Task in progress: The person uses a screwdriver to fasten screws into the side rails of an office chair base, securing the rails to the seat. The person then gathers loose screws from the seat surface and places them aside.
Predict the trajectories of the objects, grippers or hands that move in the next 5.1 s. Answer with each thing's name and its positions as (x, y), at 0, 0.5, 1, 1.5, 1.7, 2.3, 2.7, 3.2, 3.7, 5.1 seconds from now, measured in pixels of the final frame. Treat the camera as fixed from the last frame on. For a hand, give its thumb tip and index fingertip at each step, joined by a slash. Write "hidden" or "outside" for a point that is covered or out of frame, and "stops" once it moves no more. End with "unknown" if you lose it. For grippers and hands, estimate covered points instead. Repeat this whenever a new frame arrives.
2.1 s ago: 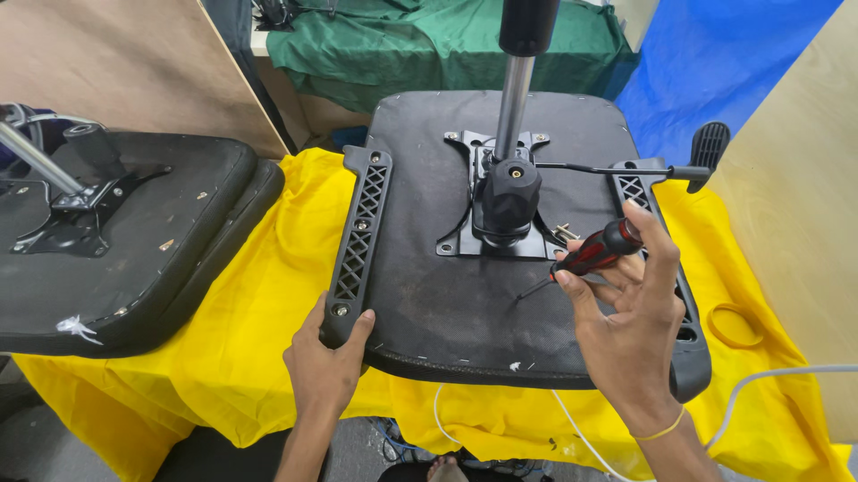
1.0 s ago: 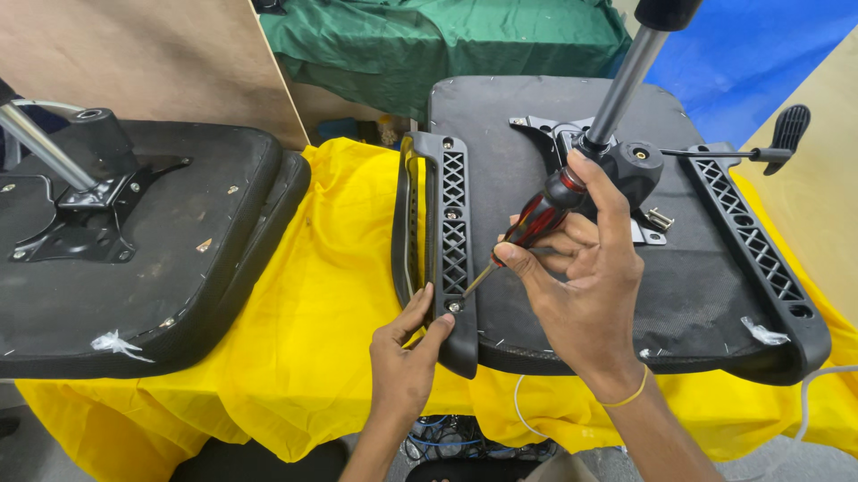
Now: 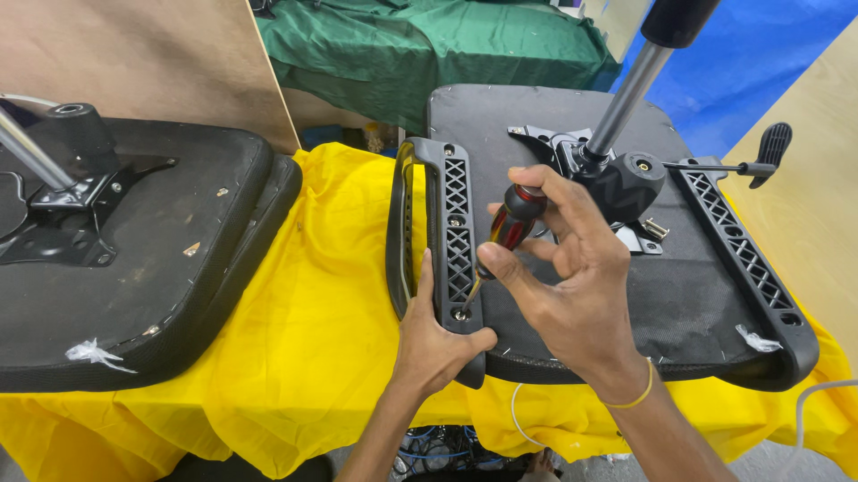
red and black screwdriver: (508, 229) (490, 241) (497, 237) (494, 251) (500, 246) (505, 251) (509, 263) (518, 259) (518, 259) (507, 258)
left hand: (490, 336)/(422, 247) (491, 330)/(424, 238) (490, 333)/(425, 244) (491, 327)/(422, 243) (489, 330)/(423, 247) (489, 329)/(423, 246) (489, 329)/(424, 245) (491, 328)/(424, 244) (503, 315)/(424, 243) (497, 309)/(425, 247)
right hand: (484, 255)/(514, 181) (482, 242)/(493, 184) (479, 239)/(500, 179) (469, 264)/(496, 210) (485, 242)/(504, 195) (483, 253)/(505, 209) (507, 258)/(509, 214) (484, 265)/(505, 207) (477, 276)/(505, 218) (481, 277)/(506, 215)

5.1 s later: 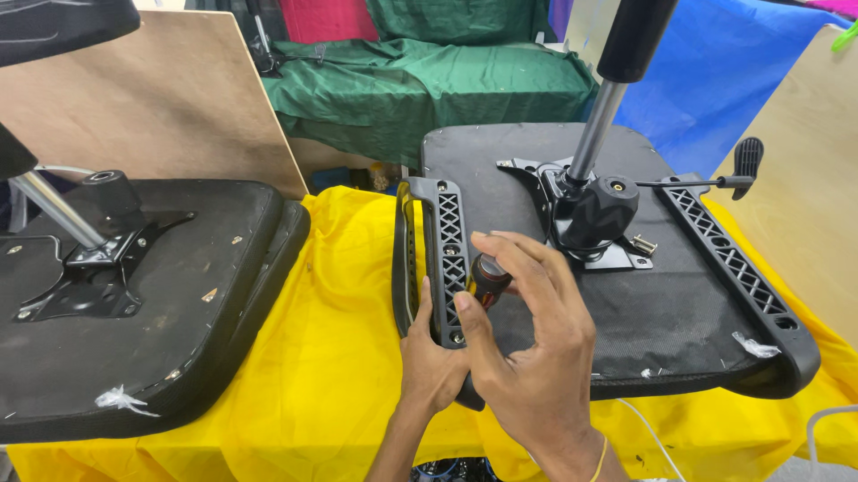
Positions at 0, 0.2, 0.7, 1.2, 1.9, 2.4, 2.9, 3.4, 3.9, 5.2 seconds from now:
red and black screwdriver: (487, 283) (485, 279) (488, 275) (518, 272) (490, 286) (496, 283) (487, 278) (490, 272) (498, 273) (528, 266)
left hand: (494, 333)/(424, 277) (497, 339)/(423, 274) (492, 336)/(423, 278) (503, 379)/(418, 300) (502, 349)/(456, 299) (502, 346)/(464, 301) (497, 336)/(466, 304) (503, 349)/(466, 306) (492, 354)/(461, 309) (491, 356)/(423, 297)
right hand: (465, 301)/(482, 245) (457, 289)/(480, 234) (467, 290)/(478, 229) (491, 279)/(534, 211) (475, 303)/(494, 235) (466, 299)/(509, 229) (466, 299)/(497, 230) (491, 301)/(501, 219) (482, 292)/(517, 221) (498, 298)/(575, 208)

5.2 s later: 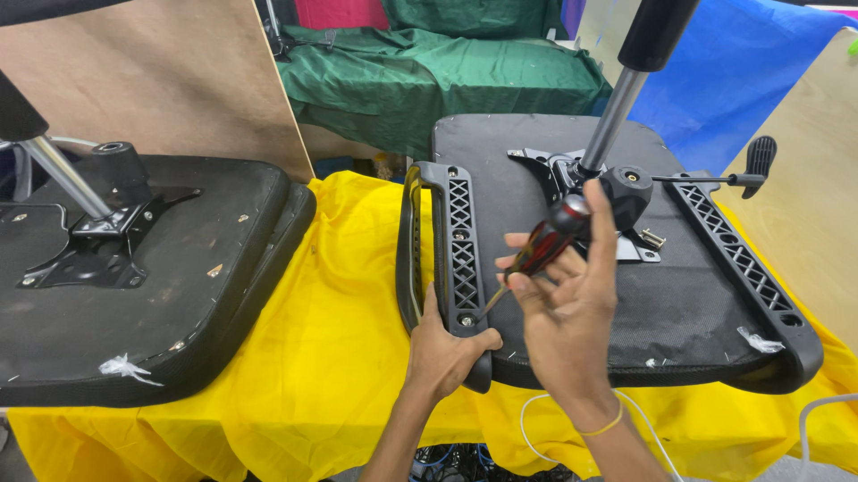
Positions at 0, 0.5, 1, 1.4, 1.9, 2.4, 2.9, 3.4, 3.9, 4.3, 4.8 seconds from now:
red and black screwdriver: (540, 248) (566, 247) (519, 247) (499, 249) (509, 247) (501, 246) (486, 249) (486, 247) (500, 249) (491, 256) (496, 257)
left hand: (497, 339)/(431, 282) (501, 320)/(425, 279) (479, 313)/(460, 295) (477, 320)/(469, 306) (476, 316)/(466, 322) (476, 318)/(468, 313) (475, 318)/(466, 308) (477, 317)/(461, 310) (476, 319)/(464, 322) (497, 325)/(471, 307) (480, 320)/(466, 322)
right hand: (509, 279)/(589, 192) (524, 275)/(625, 189) (486, 275)/(548, 189) (483, 278)/(510, 189) (477, 277)/(525, 189) (461, 279)/(517, 188) (452, 280)/(489, 193) (469, 282)/(489, 189) (479, 284)/(517, 189) (458, 292)/(505, 201) (457, 292)/(514, 208)

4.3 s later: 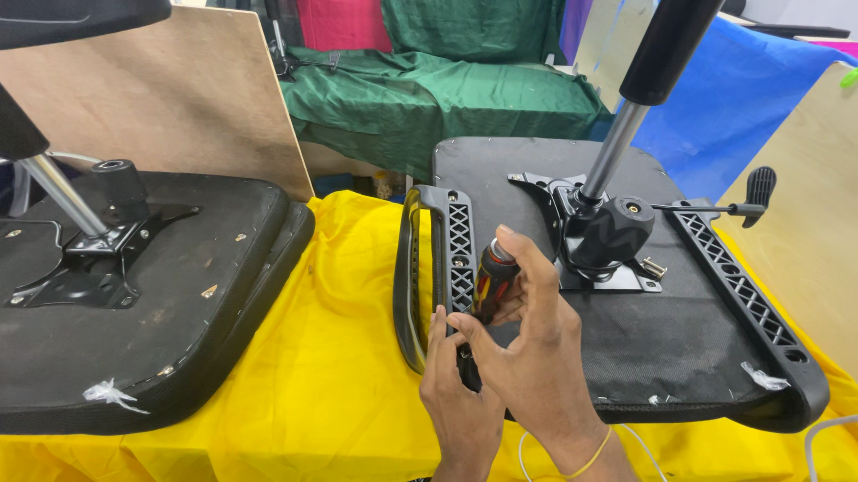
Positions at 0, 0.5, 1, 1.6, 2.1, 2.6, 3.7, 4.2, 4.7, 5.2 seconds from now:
red and black screwdriver: (492, 285) (497, 286) (507, 285) (512, 284) (498, 283) (496, 283) (501, 276) (499, 282) (490, 281) (484, 293)
left hand: (496, 352)/(469, 333) (478, 346)/(465, 348) (477, 345)/(462, 344) (476, 345)/(462, 345) (478, 346)/(464, 347) (478, 344)/(463, 344) (476, 349)/(458, 339) (475, 348)/(453, 330) (478, 348)/(450, 322) (498, 357)/(460, 335)
right hand: (457, 320)/(507, 231) (456, 320)/(516, 238) (468, 312)/(534, 232) (465, 317)/(537, 232) (465, 316)/(514, 229) (470, 320)/(510, 227) (475, 314)/(523, 229) (456, 319)/(518, 232) (473, 325)/(507, 232) (452, 326)/(489, 248)

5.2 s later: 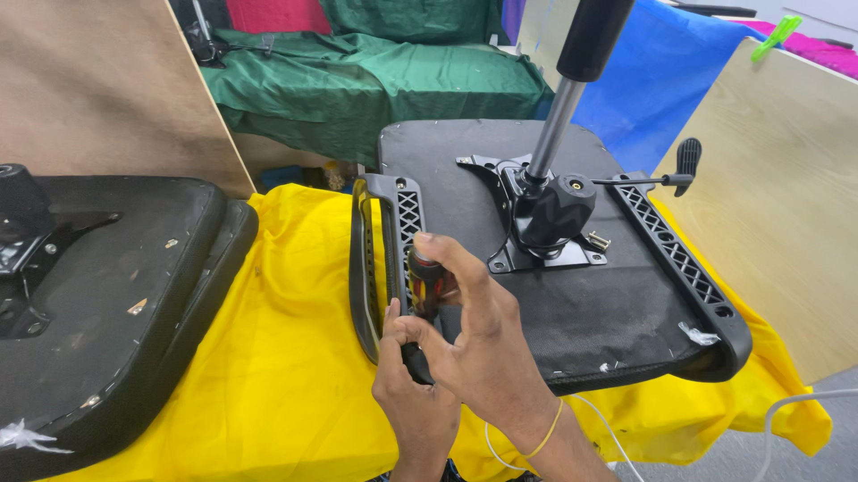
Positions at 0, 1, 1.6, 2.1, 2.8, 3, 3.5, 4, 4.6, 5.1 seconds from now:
red and black screwdriver: (426, 285) (445, 281) (442, 275) (455, 275) (444, 276) (444, 276) (444, 276) (443, 278) (449, 275) (454, 273)
left hand: (453, 345)/(413, 328) (459, 349)/(426, 343) (463, 348)/(428, 340) (439, 348)/(424, 347) (443, 340)/(428, 349) (442, 341)/(427, 349) (442, 341)/(424, 347) (443, 341)/(425, 347) (438, 342)/(422, 344) (433, 342)/(413, 327)
right hand: (398, 322)/(426, 238) (421, 318)/(450, 231) (430, 318)/(449, 228) (428, 318)/(468, 226) (438, 322)/(458, 224) (436, 326)/(456, 227) (434, 326)/(457, 227) (430, 319)/(453, 229) (419, 317)/(468, 222) (416, 311)/(473, 222)

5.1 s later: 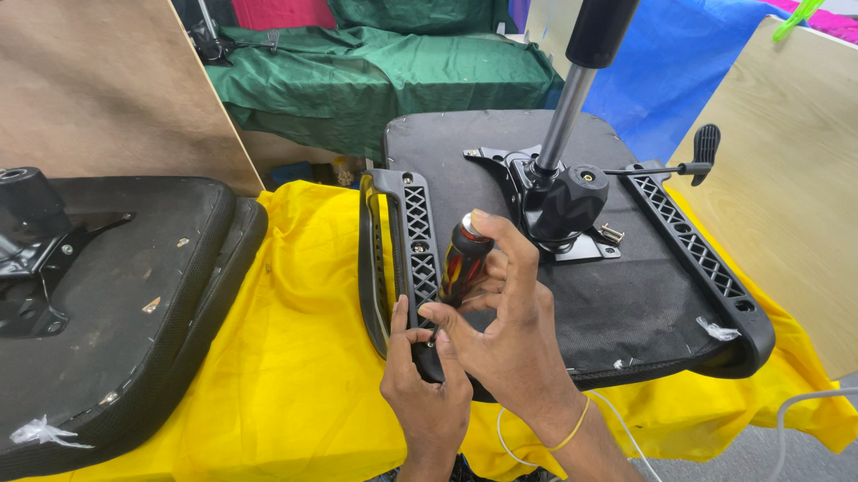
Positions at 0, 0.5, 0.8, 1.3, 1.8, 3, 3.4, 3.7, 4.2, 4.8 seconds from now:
red and black screwdriver: (461, 266) (447, 265) (453, 255) (464, 254) (445, 262) (442, 261) (446, 258) (443, 259) stops
left hand: (442, 336)/(421, 321) (443, 332)/(427, 332) (440, 333)/(428, 333) (438, 329)/(424, 331) (437, 332)/(424, 333) (438, 330)/(425, 331) (440, 328)/(426, 330) (443, 331)/(415, 305) (440, 332)/(427, 329) (436, 333)/(423, 331)
right hand: (423, 305)/(480, 214) (416, 304)/(461, 213) (433, 294)/(470, 204) (424, 290)/(489, 199) (403, 305)/(456, 205) (412, 305)/(458, 209) (424, 295)/(461, 207) (408, 298)/(453, 202) (416, 304)/(451, 206) (408, 305)/(451, 209)

